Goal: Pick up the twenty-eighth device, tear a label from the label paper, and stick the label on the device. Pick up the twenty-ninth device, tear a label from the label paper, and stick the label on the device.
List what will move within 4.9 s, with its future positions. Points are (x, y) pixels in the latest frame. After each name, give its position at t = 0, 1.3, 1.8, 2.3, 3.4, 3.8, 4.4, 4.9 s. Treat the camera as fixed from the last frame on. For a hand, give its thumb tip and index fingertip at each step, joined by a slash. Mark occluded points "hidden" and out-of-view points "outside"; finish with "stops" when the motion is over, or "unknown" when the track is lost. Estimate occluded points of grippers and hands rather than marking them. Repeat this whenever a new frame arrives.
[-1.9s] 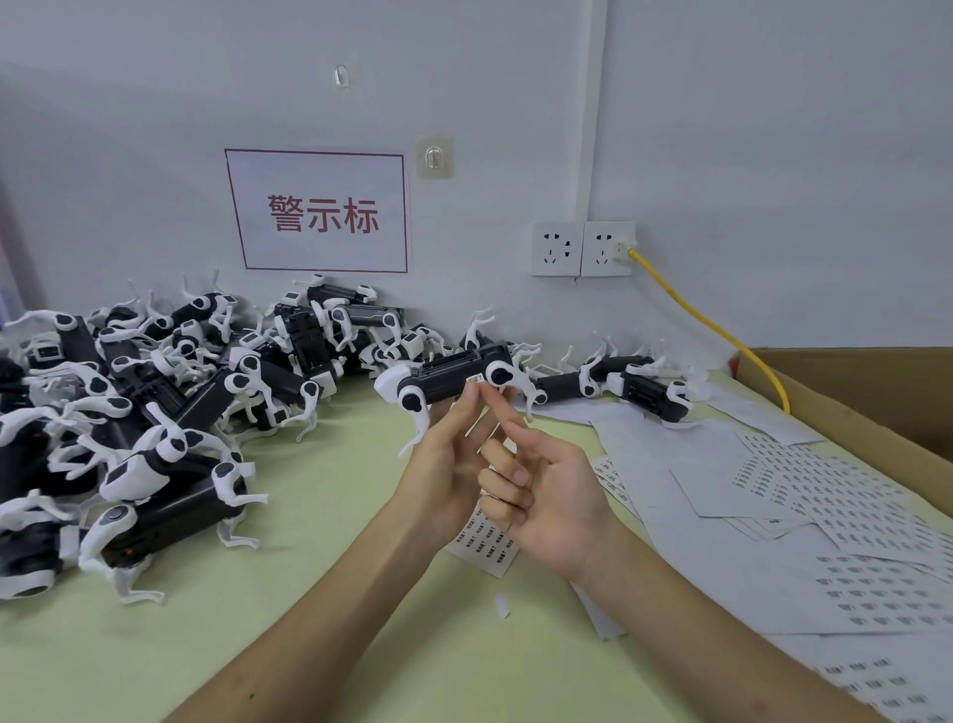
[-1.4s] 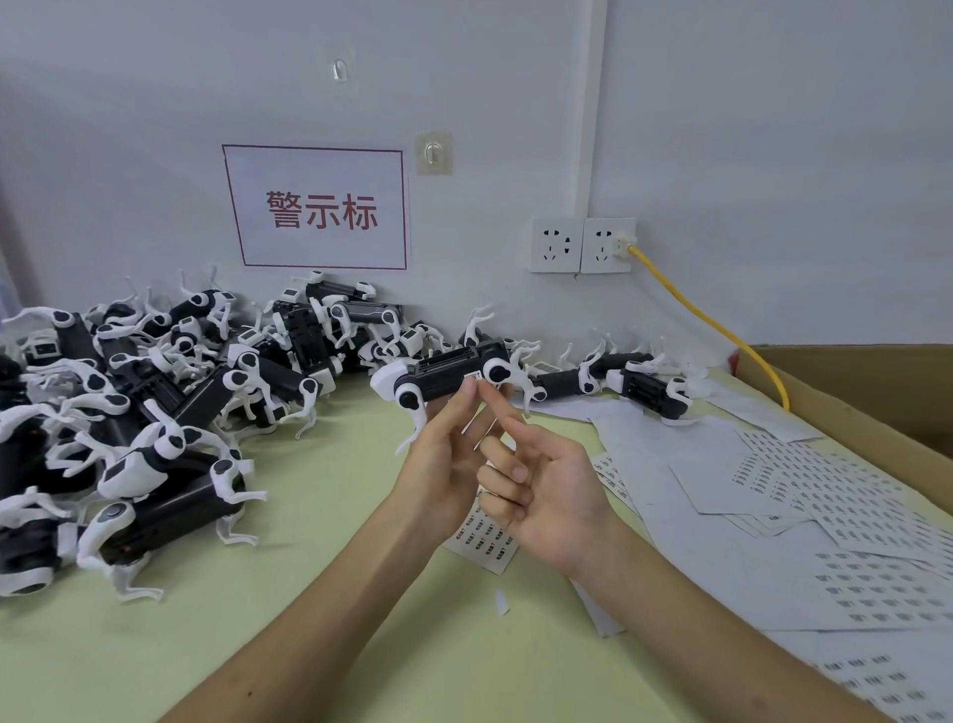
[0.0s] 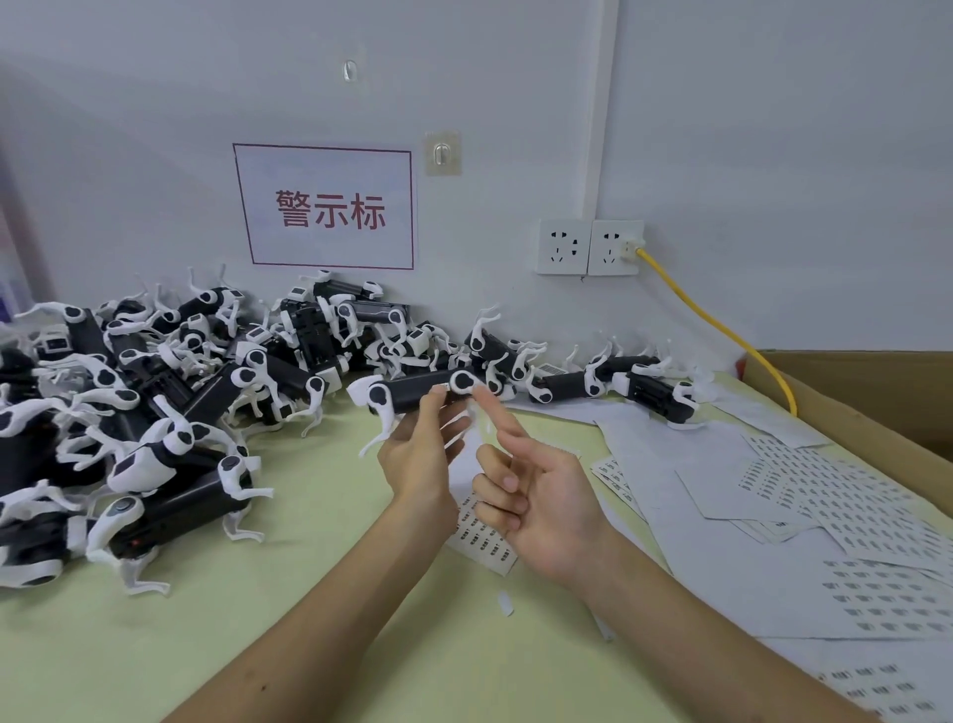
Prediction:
black and white robot dog toy: (418, 391) (479, 385) (483, 385) (476, 384) hidden hidden hidden hidden
black and white robot dog toy: (286, 377) (286, 377) (286, 377) (286, 377) (284, 376) (284, 376) (396, 412) (396, 375)
black and white robot dog toy: hidden hidden hidden hidden hidden hidden (283, 428) (349, 443)
black and white robot dog toy: hidden hidden hidden hidden hidden hidden (461, 386) (517, 399)
black and white robot dog toy: (179, 511) (179, 511) (179, 511) (179, 511) (179, 511) (155, 517) (228, 477) (160, 509)
left hand: (440, 390)/(451, 400) (491, 394)/(506, 416) (493, 388)/(520, 412) (488, 388)/(481, 438) (316, 365)/(273, 328) (286, 393)/(246, 359) (422, 435)/(448, 394) (403, 408)/(437, 356)
right hand: (492, 437)/(469, 389) (490, 421)/(508, 371) (490, 417)/(511, 370) (497, 418)/(505, 375) (751, 369)/(719, 355) (728, 367)/(701, 360) (697, 374)/(680, 369) (593, 388)/(577, 387)

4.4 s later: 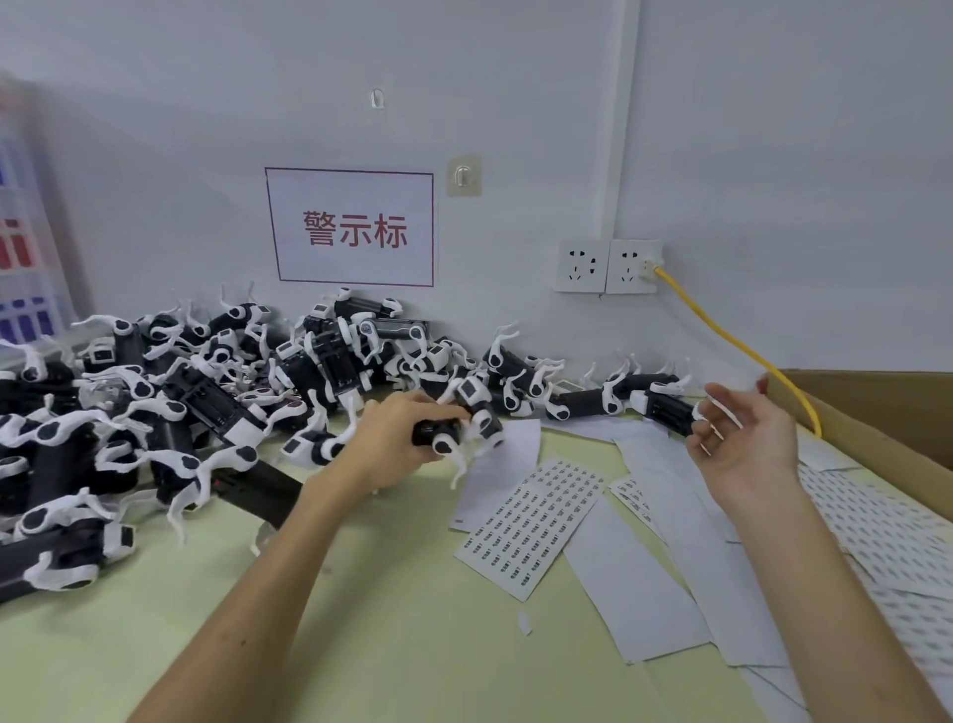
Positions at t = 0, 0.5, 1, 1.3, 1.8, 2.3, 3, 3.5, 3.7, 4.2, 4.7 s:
black and white robot dog toy: (417, 428) (419, 392) (494, 411) (536, 395) (502, 418) (505, 416) (528, 442) (493, 436) (481, 446) (469, 445) (472, 439)
black and white robot dog toy: (316, 446) (385, 462) stops
black and white robot dog toy: (479, 402) (536, 417) hidden hidden hidden hidden hidden hidden (568, 429) stops
black and white robot dog toy: (256, 489) (194, 519) stops
printed label sheet: (532, 526) (532, 526) (532, 526) (532, 526) (532, 526) (532, 526) (532, 526) (532, 526) (526, 527) (525, 542) (497, 524)
blank white backing sheet: (497, 471) (497, 491) (497, 491) (497, 491) (497, 491) (497, 491) (497, 491) (497, 491) (497, 491) (497, 491) hidden
left hand: (441, 451)/(467, 411) (423, 424)/(458, 373) (490, 438)/(538, 413) (501, 423)/(507, 413) (451, 381)/(503, 388) (469, 388)/(519, 396) (515, 424)/(536, 420) (503, 411)/(528, 440) (485, 420)/(499, 434) (480, 422)/(492, 446) (474, 411)/(505, 448)
right hand: (718, 395)/(700, 390) (612, 407)/(596, 406) (493, 475)/(522, 389) (520, 445)/(545, 386) (485, 484)/(500, 404) (509, 441)/(509, 407) (536, 418)/(542, 446) (539, 427)/(531, 415) (544, 493)/(576, 461) (536, 516)/(549, 456) (520, 471)/(529, 449)

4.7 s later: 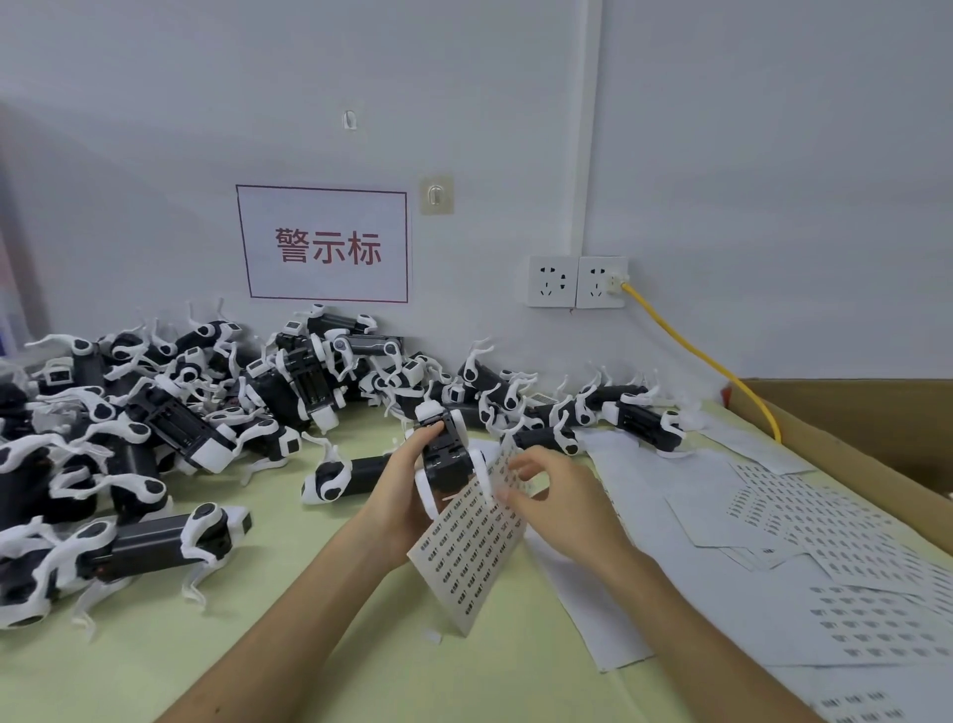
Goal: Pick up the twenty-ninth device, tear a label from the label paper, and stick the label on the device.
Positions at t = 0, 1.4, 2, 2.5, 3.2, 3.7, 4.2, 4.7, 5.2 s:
black and white robot dog toy: (445, 453) (464, 461) (468, 465) (464, 464) (455, 460) (458, 458) stops
printed label sheet: (471, 537) (493, 550) (486, 544) (481, 544) (472, 542) (472, 542) (480, 537) stops
left hand: (448, 425)/(479, 461) (473, 446)/(505, 470) (473, 451)/(504, 476) (473, 448)/(503, 471) (464, 445)/(498, 472) (464, 442)/(498, 466) (467, 440)/(504, 461) stops
right hand: (494, 483)/(504, 462) (507, 479)/(510, 478) (518, 474)/(515, 483) (519, 471)/(515, 474) (512, 476)/(508, 482) (497, 479)/(505, 459) (508, 471)/(504, 461) (519, 465)/(510, 468) (514, 470)/(513, 464)

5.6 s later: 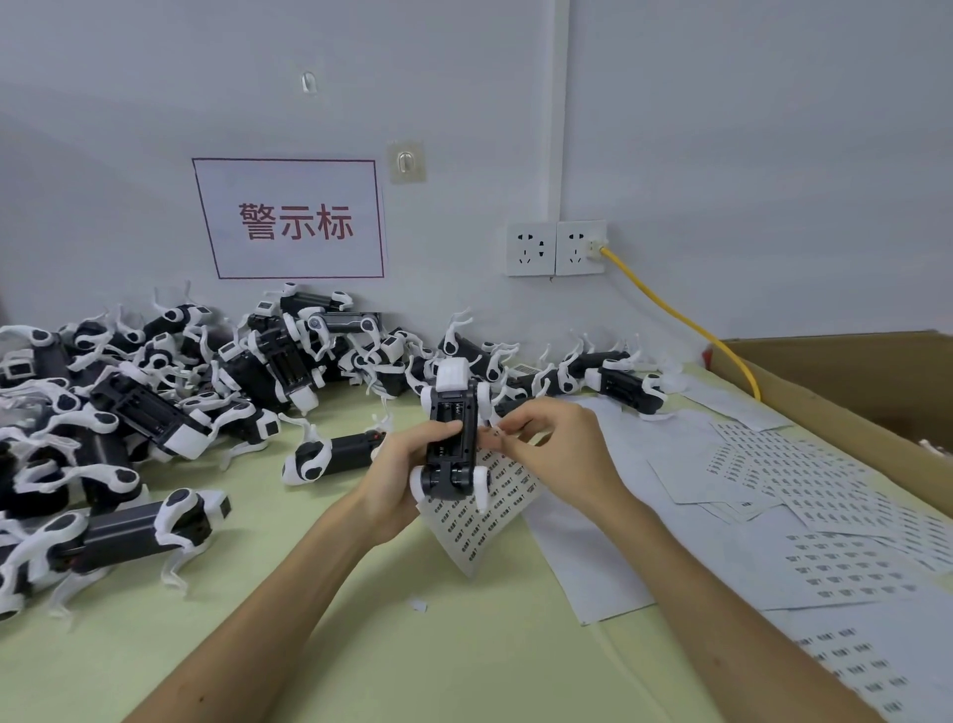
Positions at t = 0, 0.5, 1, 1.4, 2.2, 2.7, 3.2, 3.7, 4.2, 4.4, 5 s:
black and white robot dog toy: (451, 434) (452, 430) (450, 434) (439, 426) (437, 417) (431, 412) (426, 404) (421, 393) (426, 384) stops
printed label sheet: (479, 496) (494, 480) (496, 481) (496, 459) (447, 519) stops
left hand: (458, 424)/(494, 441) (461, 419)/(497, 426) (457, 425)/(495, 432) (451, 413)/(484, 420) (444, 404)/(481, 428) (441, 398)/(478, 429) (443, 399)/(466, 400) (410, 379)/(436, 383) (436, 390)/(460, 390) (442, 393)/(464, 393) (452, 398)/(469, 399)
right hand: (485, 437)/(495, 430) (504, 420)/(501, 425) (508, 422)/(505, 424) (532, 406)/(524, 404) (510, 409)/(500, 371) (500, 413)/(500, 405) (518, 411)/(514, 416) (510, 390)/(489, 384) (471, 419)/(446, 390) (472, 424)/(448, 393) (469, 428)/(444, 396)

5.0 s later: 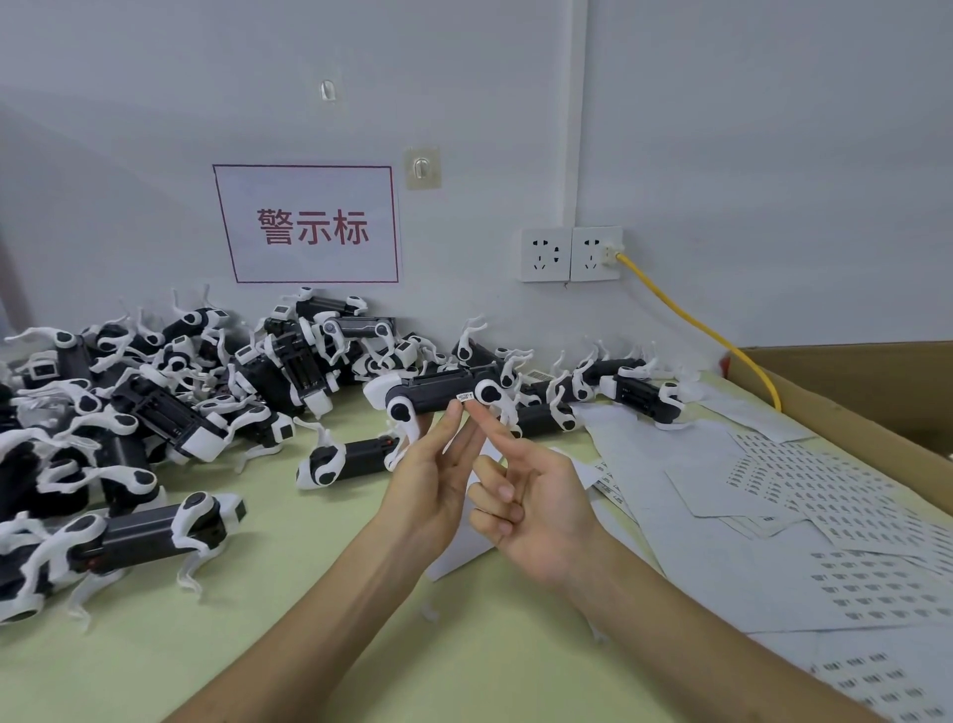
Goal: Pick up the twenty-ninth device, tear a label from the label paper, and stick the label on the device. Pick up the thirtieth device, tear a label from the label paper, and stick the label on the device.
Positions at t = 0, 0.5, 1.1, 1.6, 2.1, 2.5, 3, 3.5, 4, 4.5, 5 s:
black and white robot dog toy: (439, 391) (439, 391) (437, 394) (424, 400) (377, 399) (430, 396) (449, 402) (665, 330) hidden hidden hidden
black and white robot dog toy: (351, 461) (351, 461) (351, 461) (351, 461) (351, 461) (351, 461) (351, 461) (342, 457) (316, 445) (466, 452) (502, 363)
left hand: (468, 405)/(485, 407) (468, 402)/(484, 405) (468, 403)/(475, 406) (450, 408)/(431, 419) (401, 403)/(406, 410) (448, 403)/(453, 423) (460, 403)/(474, 430) (404, 431)/(414, 413) (356, 436)/(362, 385) (464, 407)/(461, 361) (472, 407)/(457, 385)
right hand: (485, 436)/(459, 403) (484, 443)/(458, 406) (482, 446)/(455, 408) (477, 442)/(449, 412) (524, 419)/(504, 384) (527, 412)/(503, 384) (475, 430)/(482, 398) (690, 351)/(681, 339) (624, 366)/(604, 360) (467, 472)/(467, 423) (539, 388)/(535, 393)

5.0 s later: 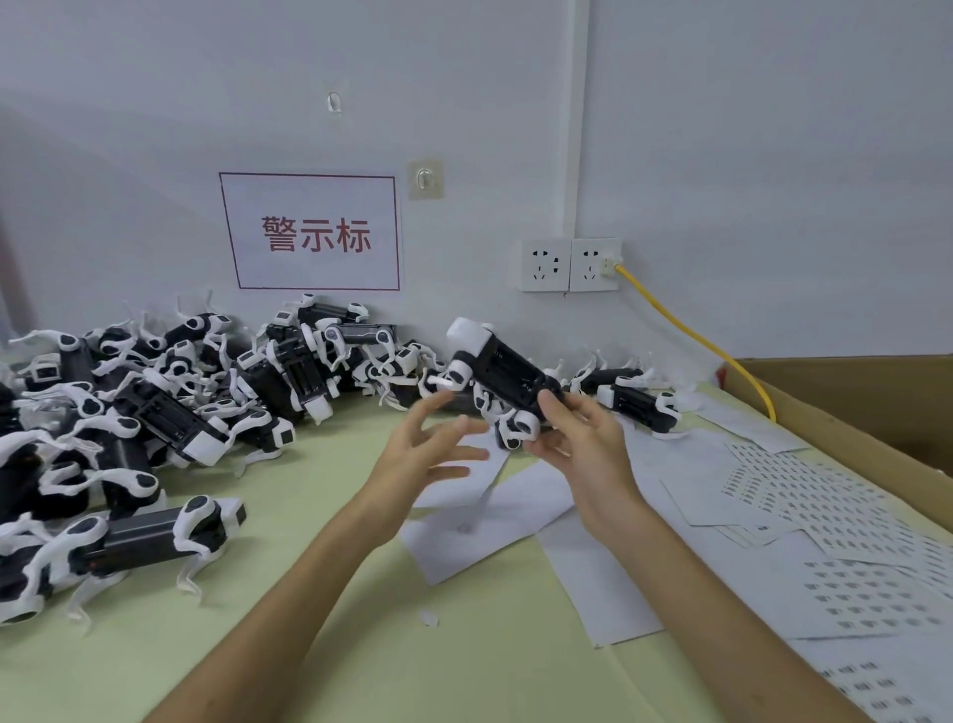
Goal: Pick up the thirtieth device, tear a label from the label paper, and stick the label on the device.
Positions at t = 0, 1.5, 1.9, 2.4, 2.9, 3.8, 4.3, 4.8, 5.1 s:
black and white robot dog toy: (505, 373) (409, 395) (375, 381) (363, 392) (343, 401) (407, 425) (419, 430) (429, 436) (433, 435)
black and white robot dog toy: (534, 428) (534, 428) (534, 428) (537, 428) (540, 429) (521, 448) hidden hidden hidden
printed label sheet: (497, 517) (497, 517) (484, 517) (523, 499) (523, 499) (508, 401) (481, 428) (502, 478) (492, 486)
blank white backing sheet: (465, 471) (465, 471) (459, 469) (500, 455) (453, 431) (457, 456) hidden hidden hidden
left hand: (472, 414)/(458, 393) (388, 384)/(430, 382) (357, 377)/(401, 382) (383, 378)/(400, 390) (381, 382)/(377, 394) (459, 420)/(450, 419) (475, 434)/(457, 425) (489, 438)/(468, 427) (491, 440)/(476, 428)
right hand: (538, 397)/(534, 402) (487, 480)/(484, 425) (507, 441)/(499, 429) (544, 391)/(546, 414) (554, 428)/(562, 406) (562, 392)/(553, 410) (507, 431)/(502, 404) (489, 433)/(498, 423) (493, 434)/(494, 429)

